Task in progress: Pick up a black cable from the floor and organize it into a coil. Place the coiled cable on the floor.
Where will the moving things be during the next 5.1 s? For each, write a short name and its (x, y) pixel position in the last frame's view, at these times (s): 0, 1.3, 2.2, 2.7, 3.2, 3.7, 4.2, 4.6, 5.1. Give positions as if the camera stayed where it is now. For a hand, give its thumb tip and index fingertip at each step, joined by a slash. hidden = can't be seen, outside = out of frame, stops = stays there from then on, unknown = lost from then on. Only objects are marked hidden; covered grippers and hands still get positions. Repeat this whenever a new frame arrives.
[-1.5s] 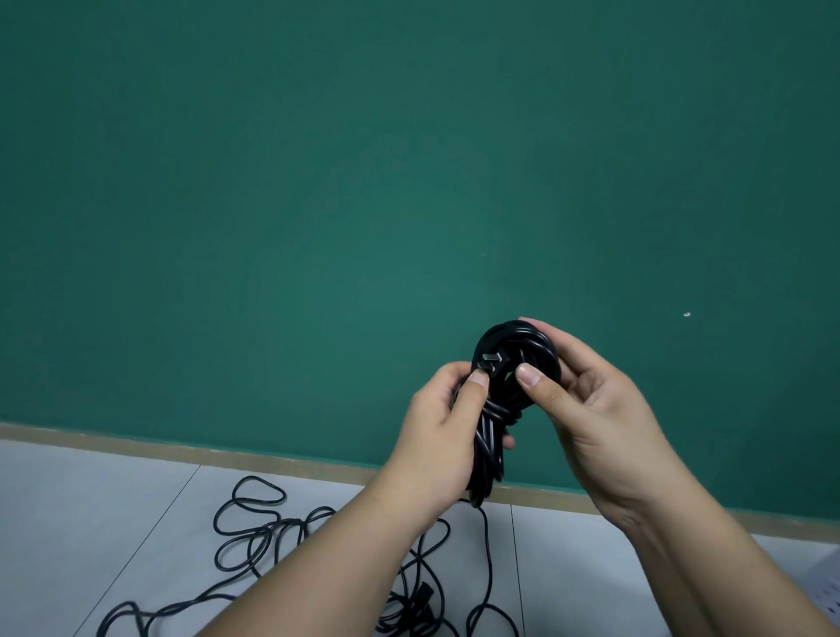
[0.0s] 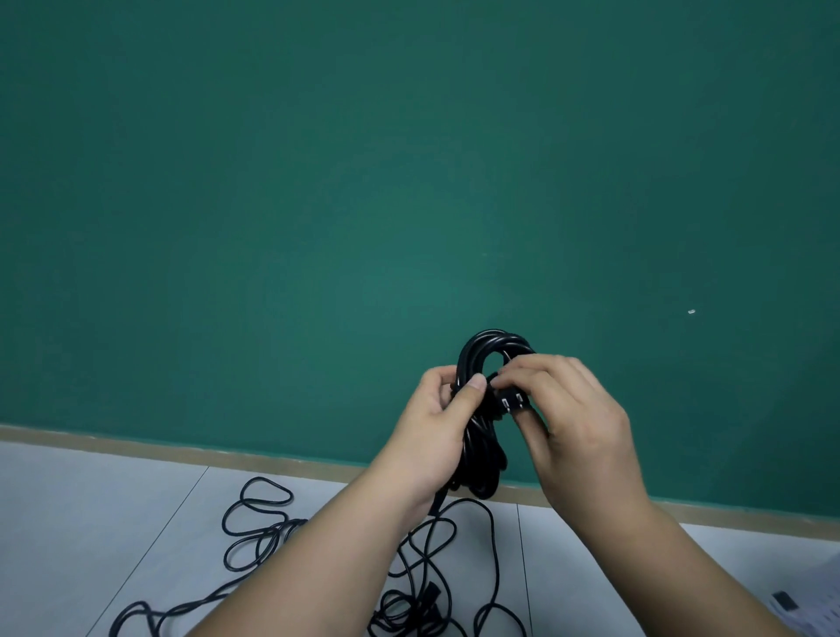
black power cable: (486, 410) (531, 451) (539, 476) (617, 566) outside outside outside outside outside
left hand: (481, 375)/(480, 374) (553, 473)/(552, 458) (555, 503)/(527, 475) (619, 585)/(603, 547) outside outside outside outside outside
right hand: (526, 396)/(506, 383) (522, 393)/(527, 380) (525, 410)/(540, 434) (645, 501)/(633, 514) outside outside outside outside outside

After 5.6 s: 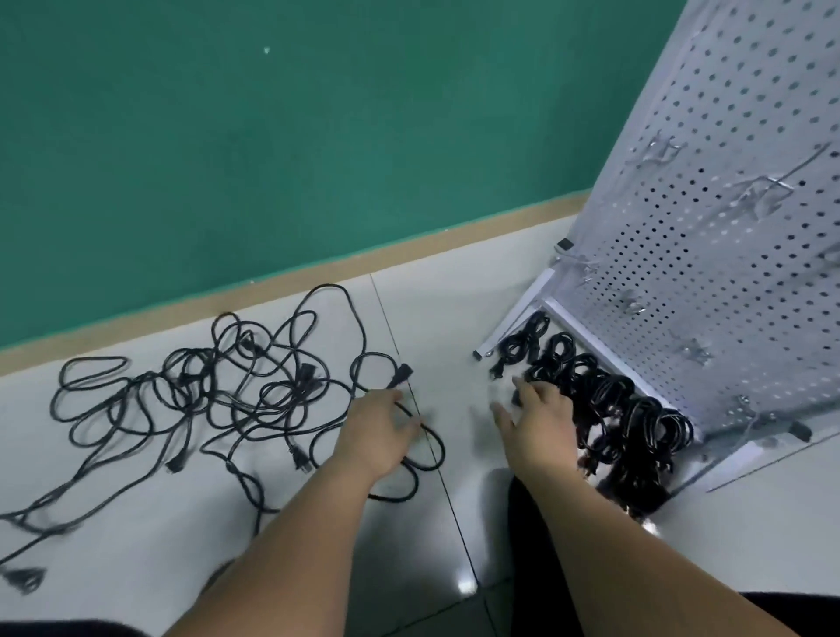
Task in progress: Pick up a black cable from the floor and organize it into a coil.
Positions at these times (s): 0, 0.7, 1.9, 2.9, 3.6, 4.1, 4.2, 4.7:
black power cable: (409, 470) (358, 470) (251, 430) hidden hidden outside hidden outside
left hand: (416, 416)/(398, 392) (339, 468)/(317, 443) (281, 316)/(287, 309) outside outside/(34, 19) (95, 71)/(151, 63) (104, 73)/(146, 58) (113, 98)/(169, 110)
right hand: (497, 401)/(519, 377) (401, 425)/(411, 420) (318, 311)/(299, 304) outside outside outside outside outside

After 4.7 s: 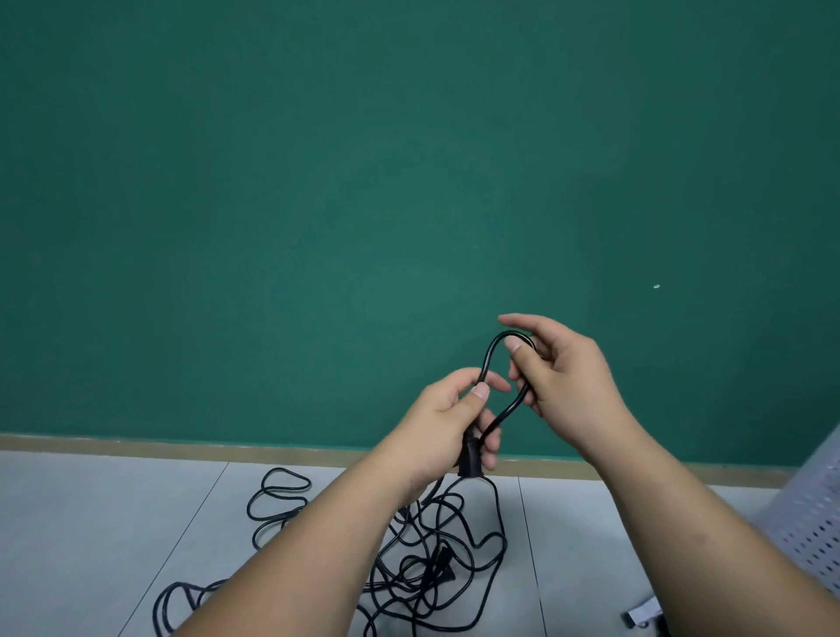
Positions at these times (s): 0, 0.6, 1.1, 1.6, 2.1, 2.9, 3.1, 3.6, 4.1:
black power cable: (472, 453) (494, 405) (448, 421) (491, 416) (433, 415) (440, 421) (460, 417) (476, 389) (475, 389)
left hand: (483, 388)/(503, 396) (498, 394)/(493, 430) (456, 388)/(463, 415) (502, 418)/(493, 448) (430, 358)/(444, 371) (399, 362)/(415, 355) (460, 366)/(455, 371) (481, 391)/(480, 406) (471, 382)/(477, 387)
right hand: (512, 338)/(500, 326) (529, 317)/(527, 333) (501, 349)/(501, 363) (516, 335)/(512, 348) (468, 394)/(447, 417) (478, 375)/(475, 364) (480, 371)/(480, 351) (492, 357)/(504, 337) (507, 339)/(505, 342)

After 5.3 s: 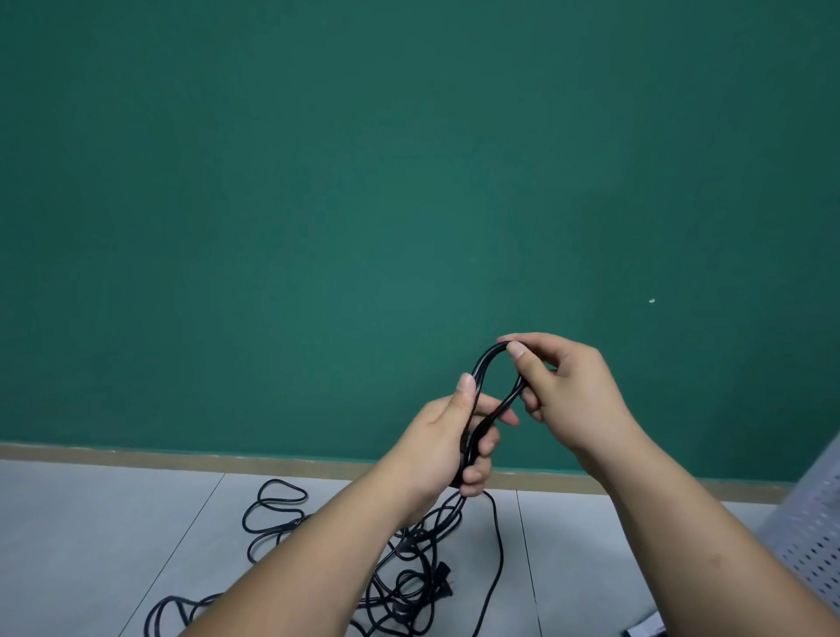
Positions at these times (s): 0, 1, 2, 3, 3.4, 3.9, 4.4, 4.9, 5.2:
black power cable: (483, 418) (439, 413) (472, 409) (479, 401) (483, 415) (481, 420) (485, 422) (413, 403) (371, 386)
left hand: (475, 375)/(513, 422) (441, 374)/(453, 401) (474, 373)/(486, 416) (488, 394)/(483, 418) (504, 421)/(496, 436) (490, 427)/(482, 449) (498, 397)/(512, 435) (413, 361)/(424, 379) (354, 341)/(370, 355)
right hand: (516, 341)/(503, 343) (473, 396)/(456, 424) (482, 374)/(495, 361) (506, 345)/(515, 348) (511, 353)/(498, 370) (484, 360)/(501, 382) (513, 340)/(514, 379) (463, 396)/(445, 434) (430, 452)/(428, 464)

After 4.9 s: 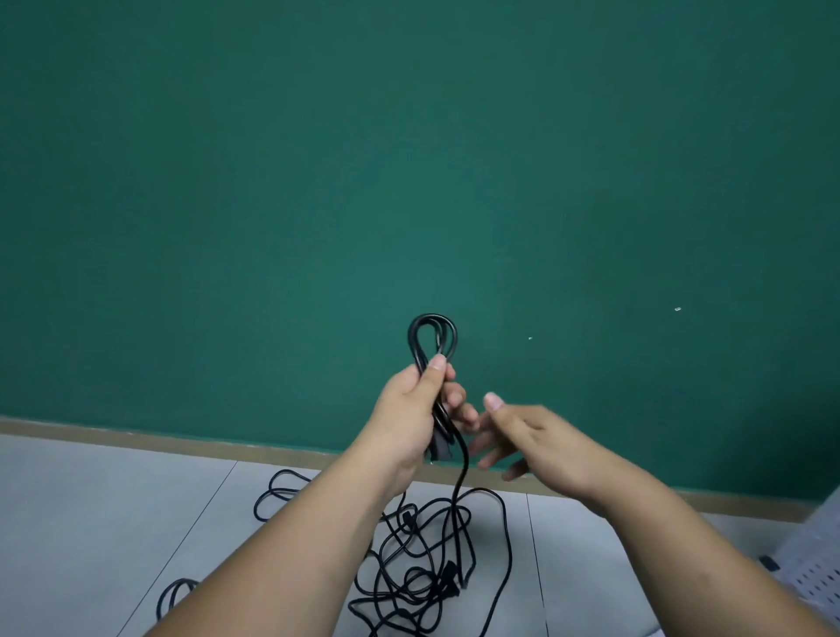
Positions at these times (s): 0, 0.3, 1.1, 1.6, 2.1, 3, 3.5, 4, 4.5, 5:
black power cable: (438, 401) (398, 381) (497, 424) (452, 390) (481, 407) (486, 429) (496, 435) (435, 393) (384, 368) (453, 397)
left hand: (440, 358)/(451, 377) (382, 336)/(397, 351) (530, 423)/(523, 438) (457, 384)/(462, 396) (496, 406)/(499, 417) (502, 439)/(499, 445) (517, 419)/(522, 448) (438, 359)/(451, 377) (377, 343)/(390, 355) (455, 379)/(460, 403)
right hand: (491, 396)/(469, 433) (455, 450)/(451, 462) (501, 398)/(523, 379) (510, 395)/(510, 399) (509, 375)/(515, 383) (516, 370)/(485, 370) (513, 360)/(507, 386) (493, 388)/(462, 417) (452, 460)/(450, 461) (486, 393)/(492, 388)

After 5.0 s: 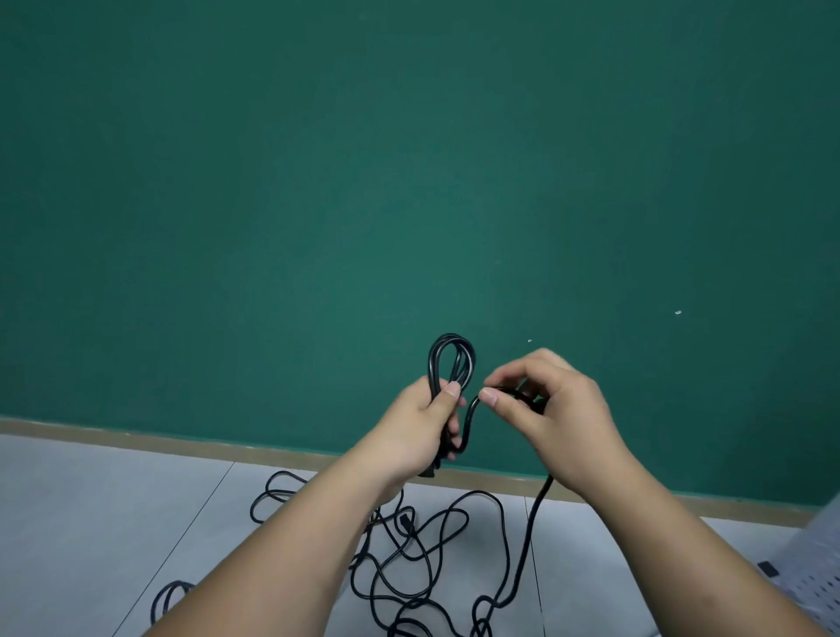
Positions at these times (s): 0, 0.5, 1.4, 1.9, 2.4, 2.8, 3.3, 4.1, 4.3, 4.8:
black power cable: (450, 401) (465, 408) (464, 400) (480, 402) (488, 434) (494, 444) (503, 437) (379, 363) (384, 363) (486, 437)
left hand: (452, 382)/(458, 406) (483, 406)/(482, 414) (475, 395)/(475, 417) (495, 406)/(496, 407) (513, 437)/(513, 446) (520, 453)/(507, 458) (510, 439)/(508, 442) (383, 349)/(388, 365) (393, 352)/(393, 364) (506, 417)/(509, 444)
right hand: (484, 397)/(490, 391) (497, 401)/(510, 408) (519, 363)/(511, 370) (514, 360)/(528, 360) (521, 372)/(492, 361) (488, 385)/(508, 406) (504, 376)/(513, 397) (466, 448)/(468, 446) (472, 421)/(466, 418) (496, 421)/(542, 395)

